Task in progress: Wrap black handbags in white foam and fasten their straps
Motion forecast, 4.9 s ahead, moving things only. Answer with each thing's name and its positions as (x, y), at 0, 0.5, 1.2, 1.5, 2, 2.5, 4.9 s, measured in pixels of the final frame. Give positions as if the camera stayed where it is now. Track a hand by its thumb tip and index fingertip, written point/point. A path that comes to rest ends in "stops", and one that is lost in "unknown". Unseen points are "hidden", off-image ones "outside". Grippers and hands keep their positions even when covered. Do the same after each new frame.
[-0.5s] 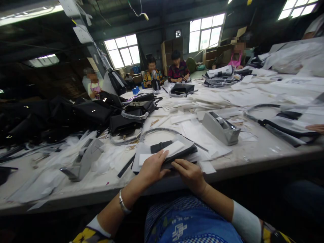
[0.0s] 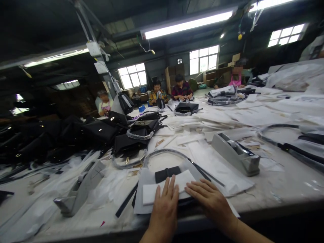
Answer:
black handbag with foam sheet: (167, 189) (171, 188) (171, 187) (170, 189) (167, 185) (164, 180) (169, 185)
white foam pad: (168, 187) (168, 188) (169, 187) (166, 189) (158, 185) (152, 182) (167, 186)
left hand: (174, 202)/(180, 185) (173, 198)/(184, 185) (181, 199)/(185, 186) (172, 200)/(182, 188) (170, 200)/(172, 183) (161, 192)/(162, 175) (176, 198)/(182, 187)
right hand: (198, 194)/(185, 189) (213, 209)/(206, 199) (216, 207)/(209, 197) (207, 206)/(204, 196) (199, 195)/(192, 186) (226, 188)/(220, 172) unknown

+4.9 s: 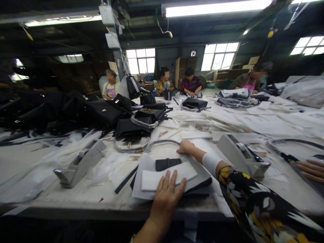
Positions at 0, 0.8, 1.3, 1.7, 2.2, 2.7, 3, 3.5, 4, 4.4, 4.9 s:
thin white foam strip: hidden (191, 220) (197, 197) (196, 205) (199, 201) (199, 200) (199, 200) (192, 216) (193, 218) (194, 221) (194, 217)
left hand: (177, 189)/(185, 180) (179, 189)/(185, 179) (177, 189)/(184, 178) (179, 195)/(193, 186) (181, 196)/(193, 188) (181, 197)/(193, 189) (182, 197)/(193, 188) (181, 197)/(193, 188) (177, 193)/(191, 185) (192, 198)/(192, 183) (188, 191)/(193, 184)

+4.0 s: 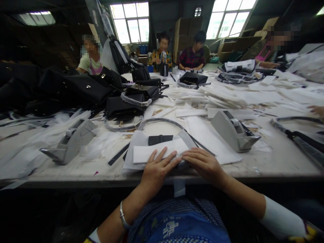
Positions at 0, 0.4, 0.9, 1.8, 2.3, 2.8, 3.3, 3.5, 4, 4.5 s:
thin white foam strip: (180, 184) (181, 186) (181, 184) (188, 195) (185, 160) (182, 152) (182, 149) stops
left hand: (168, 165)/(181, 158) (181, 168)/(181, 156) (177, 163)/(183, 157) (177, 161)/(182, 156) (177, 163)/(181, 160) (176, 161)/(180, 157) (172, 161)/(181, 154) stops
right hand: (190, 163)/(183, 159) (186, 162)/(184, 162) (192, 163)/(188, 161) (198, 205)/(187, 204) (192, 157)/(184, 156) (180, 148)/(183, 149) (190, 138)/(191, 137) (232, 126)/(230, 126) unknown

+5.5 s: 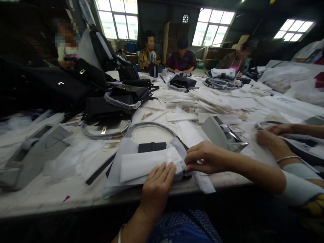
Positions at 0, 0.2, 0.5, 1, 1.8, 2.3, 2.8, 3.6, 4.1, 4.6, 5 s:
thin white foam strip: (175, 161) (175, 166) (177, 167) (175, 164) (177, 165) stops
piece of clear tape: (182, 165) (170, 157) (170, 159) (171, 158) stops
right hand: (189, 170)/(190, 169) (176, 162)/(178, 161) (172, 161)/(174, 159) (168, 159)/(171, 149) (168, 139)/(163, 139) (166, 148)/(160, 143) (164, 144)/(160, 142) (167, 144)/(165, 143) (168, 145)/(167, 146) (168, 141)/(168, 143) (167, 145)/(167, 145)

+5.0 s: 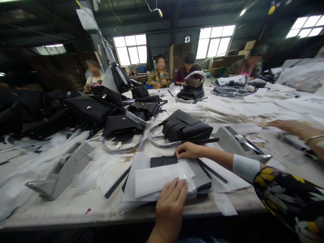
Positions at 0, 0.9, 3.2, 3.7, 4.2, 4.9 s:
black handbag with foam sheet: (165, 178) (165, 177) hidden (159, 172) (166, 176) (162, 164)
white foam pad: (164, 179) (164, 177) hidden (155, 177) (162, 174) (155, 163)
thin white foam strip: (190, 180) (189, 179) hidden hidden (186, 175) (177, 157)
black handbag with wrapped handle: (186, 128) (186, 128) (168, 91) (140, 102) stops
right hand: (178, 158)/(179, 159) (181, 159)/(175, 158) (176, 86)/(175, 88) (162, 175)/(165, 187) (174, 204)/(177, 210) (169, 200)/(162, 177)

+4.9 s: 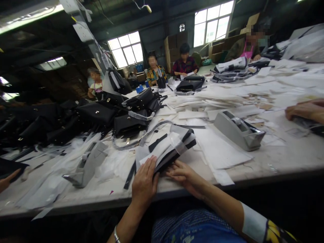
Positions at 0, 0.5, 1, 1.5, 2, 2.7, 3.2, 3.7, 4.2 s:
black handbag with foam sheet: (165, 150) (166, 151) (166, 151) (165, 149) (165, 149) (163, 147) (160, 140) (176, 151) (174, 162)
white foam pad: (159, 150) (160, 151) (162, 151) (161, 150) (161, 150) (158, 147) (155, 138) (176, 150) (175, 161)
thin white foam strip: (177, 143) (179, 143) (181, 144) (178, 142) (178, 141) (176, 139) (168, 130) (195, 144) hidden
thin white foam strip: hidden hidden (217, 148) (216, 146) (214, 145) (190, 176) (188, 183) (189, 192) hidden
left hand: (158, 172)/(156, 158) (157, 171)/(158, 159) (158, 171)/(160, 159) (158, 170)/(158, 158) (158, 170)/(158, 158) (157, 167)/(153, 156) (153, 160)/(145, 150) (173, 170)/(178, 162) (180, 176)/(185, 169)
right hand: (172, 175)/(166, 159) (205, 159)/(198, 152) (229, 142)/(226, 143) (221, 141)/(219, 140) (221, 137)/(219, 138) (187, 172)/(187, 156) (168, 174)/(165, 158) (181, 172)/(175, 169) (156, 137)/(158, 135)

